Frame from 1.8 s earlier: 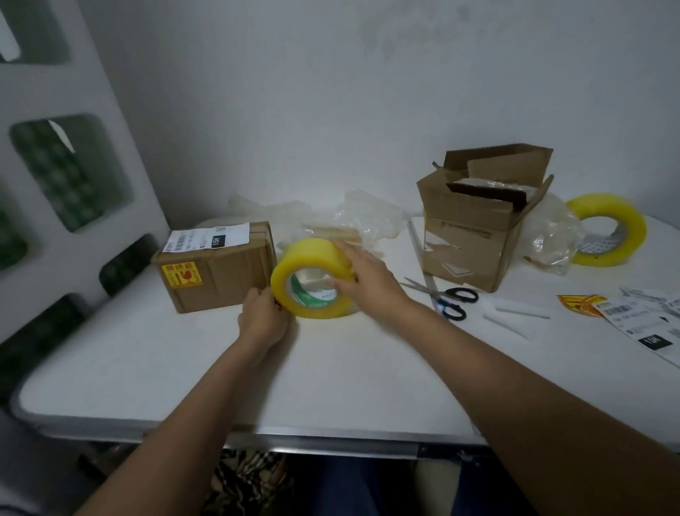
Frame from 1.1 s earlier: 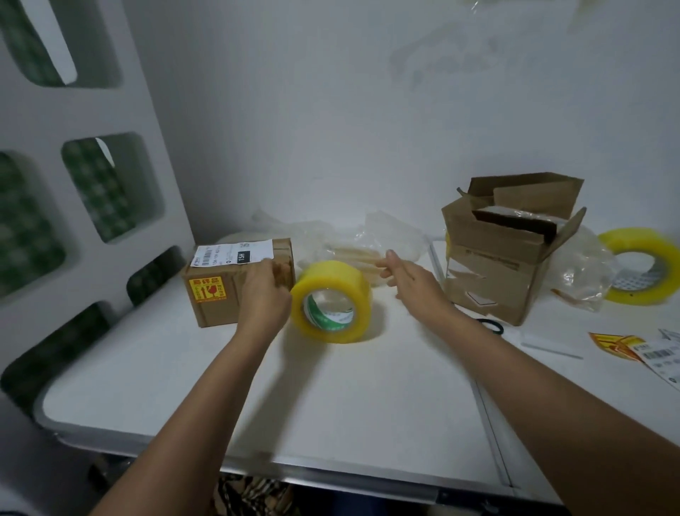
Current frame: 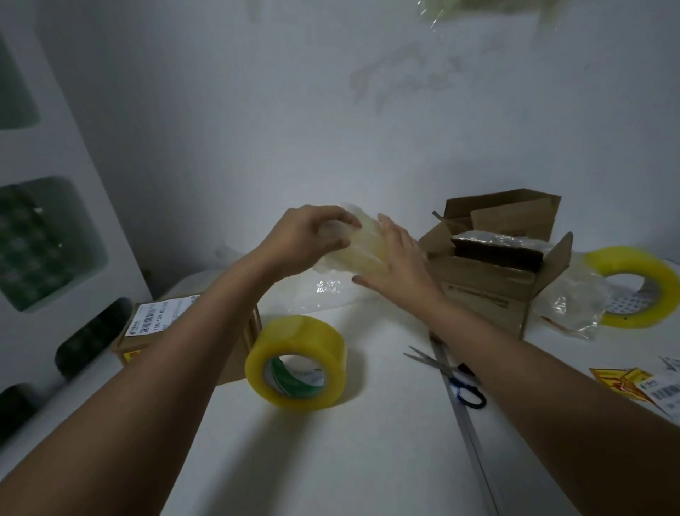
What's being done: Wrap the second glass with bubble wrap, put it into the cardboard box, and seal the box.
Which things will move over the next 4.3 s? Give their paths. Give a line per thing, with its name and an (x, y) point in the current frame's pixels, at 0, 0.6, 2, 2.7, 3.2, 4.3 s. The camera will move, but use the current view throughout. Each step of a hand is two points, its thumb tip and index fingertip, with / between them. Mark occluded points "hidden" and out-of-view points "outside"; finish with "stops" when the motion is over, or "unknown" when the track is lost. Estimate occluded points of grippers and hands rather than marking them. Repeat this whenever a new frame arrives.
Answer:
glass wrapped in bubble wrap: (356, 243) (506, 176) (521, 280) (466, 299) (468, 315) (491, 313)
cardboard box with white arrow mark: (491, 289) (491, 289) (479, 379) (500, 382) (507, 371) (507, 356)
left hand: (347, 238)/(357, 223) (427, 277)/(429, 228) (461, 378)/(431, 302) (454, 367)/(428, 328) (438, 309)/(418, 305) (471, 306)/(462, 298)
right hand: (351, 277)/(382, 215) (482, 175)/(503, 181) (507, 300)/(503, 250) (488, 317)/(453, 255) (494, 323)/(451, 274) (487, 321)/(484, 309)

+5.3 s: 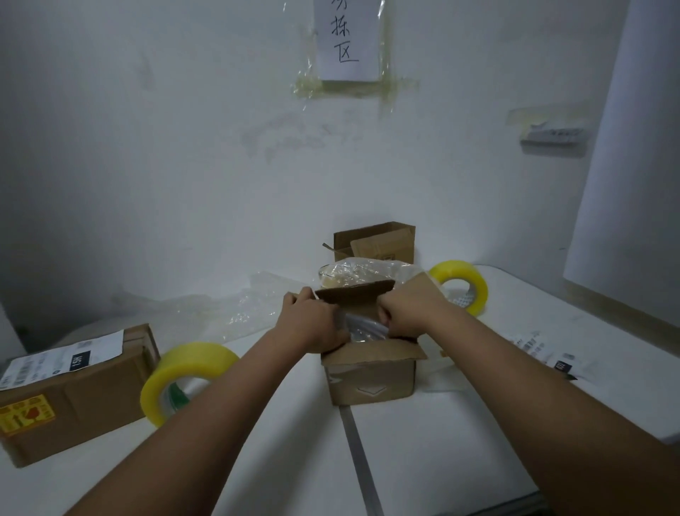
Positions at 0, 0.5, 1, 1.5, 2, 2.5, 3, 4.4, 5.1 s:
glass wrapped in bubble wrap: (363, 328) (344, 324) stops
cardboard box with white arrow mark: (371, 360) (371, 360) (371, 360) (371, 360) (371, 360) (371, 360) (371, 360) (316, 401) (315, 400)
clear bubble wrap sheet: (246, 306) (246, 306) (246, 306) (240, 313) (244, 252) (294, 206) (349, 201) (326, 267) (288, 282)
left hand: (349, 325)/(340, 315) (206, 284)/(226, 286) (180, 343)/(181, 310) (193, 344)/(191, 344) (200, 221)/(199, 226) (249, 207)/(225, 176) (282, 239)/(273, 217) (286, 395)/(289, 382) (279, 338)/(277, 340)
right hand: (388, 321)/(389, 324) (312, 270)/(306, 275) (263, 314)/(259, 311) (275, 295)/(273, 296) (265, 254)/(298, 203) (337, 181)/(333, 175) (383, 216)/(408, 171) (339, 262)/(345, 235) (349, 296)/(345, 291)

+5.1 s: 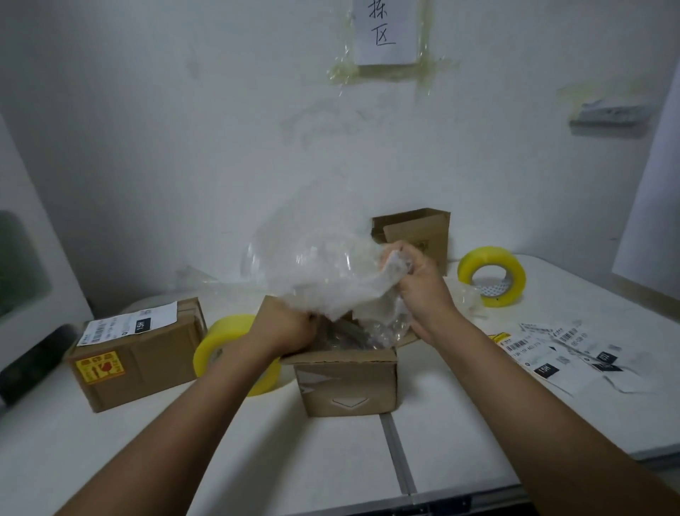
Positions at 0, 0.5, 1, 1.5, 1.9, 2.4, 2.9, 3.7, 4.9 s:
cardboard box with white arrow mark: (347, 372) (349, 369) (349, 369) (349, 369) (349, 369) (349, 365) (349, 366) (348, 364) (349, 356)
clear bubble wrap sheet: (324, 261) (335, 303) (355, 325) (368, 319) (359, 325) (367, 321) (368, 323) (329, 327) hidden
left hand: (314, 313)/(313, 315) (320, 255)/(332, 255) (343, 303)/(342, 307) (345, 308)/(341, 314) (349, 311)/(348, 304) (367, 334)/(363, 303) (368, 338)/(364, 303) (310, 334)/(326, 333) (348, 397)/(337, 343)
right hand: (383, 275)/(379, 268) (368, 308)/(354, 301) (359, 307)/(351, 304) (363, 284)/(374, 292) (363, 335)/(365, 319) (393, 281)/(386, 287) (381, 267)/(384, 257) (344, 306)/(318, 305) (346, 301)/(360, 271)

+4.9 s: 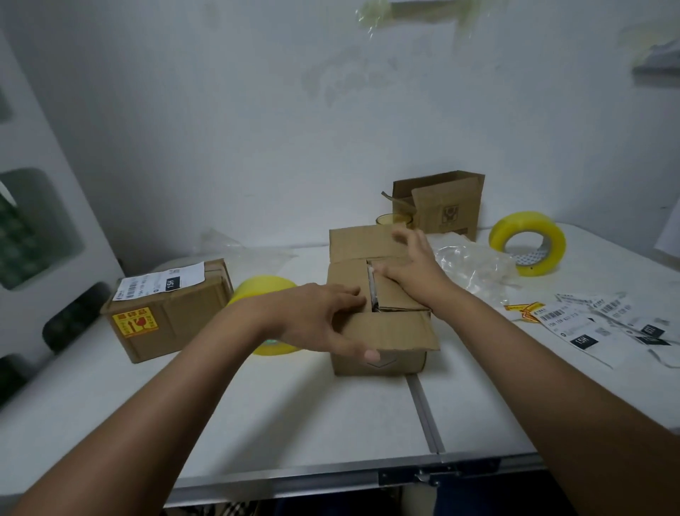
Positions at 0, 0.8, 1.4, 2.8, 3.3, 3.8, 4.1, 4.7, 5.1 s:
yellow tape roll with green core: (263, 303) (263, 303) (263, 303) (263, 303) (263, 316) (262, 317) (273, 321) (276, 223) (371, 211)
left hand: (381, 358)/(366, 306) (380, 286)/(378, 247) (369, 285)/(377, 269) (356, 263)/(363, 246) (253, 310)/(236, 330) (245, 310)/(246, 314) (254, 304)/(245, 311) (257, 227)/(262, 228) (370, 195)/(359, 180)
right hand: (375, 265)/(389, 234) (388, 257)/(380, 263) (387, 255)/(378, 255) (383, 257)/(377, 250) (384, 255)/(379, 248) (388, 258)/(379, 248) (383, 255)/(378, 250) (378, 223)/(376, 227) (391, 177)/(369, 208)

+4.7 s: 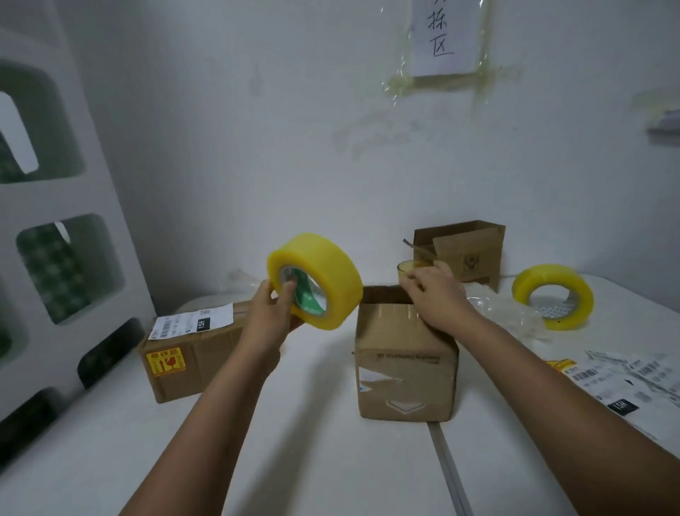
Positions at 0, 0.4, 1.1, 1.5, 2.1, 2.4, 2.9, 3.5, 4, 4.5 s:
yellow tape roll with green core: (314, 281) (400, 288) (418, 283) (423, 291) (427, 295) (433, 297) (448, 291) (419, 291) (414, 292) (406, 289)
left hand: (289, 276)/(293, 276) (397, 250)/(386, 236) (388, 236)/(372, 217) (390, 240)/(372, 230) (415, 217)/(404, 206) (388, 220)/(398, 212) (379, 326)/(384, 317) (379, 321)/(384, 324) (352, 253)/(368, 286) (359, 280)/(366, 291)
right hand: (402, 275)/(400, 278) (417, 234)/(395, 260) (412, 228)/(410, 226) (418, 239)/(417, 234) (415, 238)/(405, 238) (420, 242)/(413, 243) (431, 229)/(425, 236) (374, 255)/(372, 260) (369, 259)/(366, 265) (361, 243)/(381, 241)

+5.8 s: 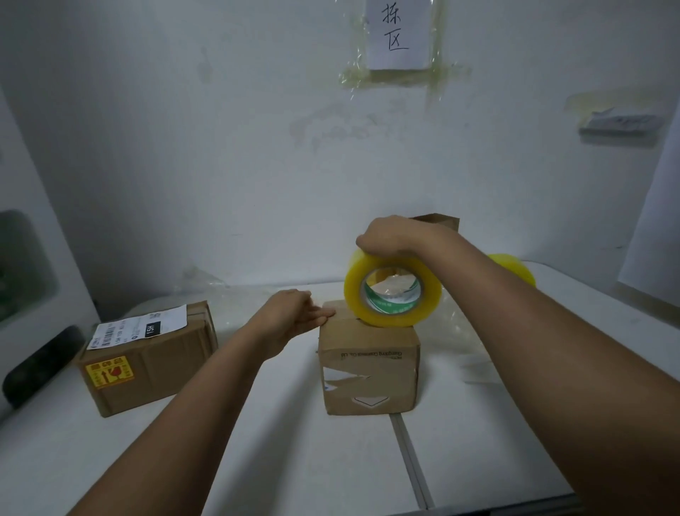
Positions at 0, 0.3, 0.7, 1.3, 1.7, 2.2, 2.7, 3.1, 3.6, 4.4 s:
yellow tape roll with green core: (393, 286) (375, 289) (360, 291) (357, 293) (359, 291) (359, 290) (364, 281) (372, 277) (347, 272) (347, 284)
cardboard box with white arrow mark: (369, 362) (369, 362) (369, 362) (369, 362) (369, 362) (371, 365) (372, 361) (383, 361) (359, 350) (348, 345)
left hand: (309, 291)/(320, 305) (305, 297)/(299, 315) (289, 318)/(279, 335) (317, 345)/(323, 364) (317, 358)/(321, 361) (353, 330)/(339, 340) (337, 323)/(343, 322) (372, 331)/(339, 308) (365, 349)/(330, 304) (349, 338)/(329, 295)
right hand: (361, 235)/(369, 247) (337, 254)/(347, 257) (324, 259)/(329, 263) (319, 260)/(325, 264) (322, 259)/(327, 263) (321, 258)/(327, 262) (348, 229)/(364, 251) (384, 267)/(372, 278) (339, 257)/(336, 271) (338, 251)/(339, 282)

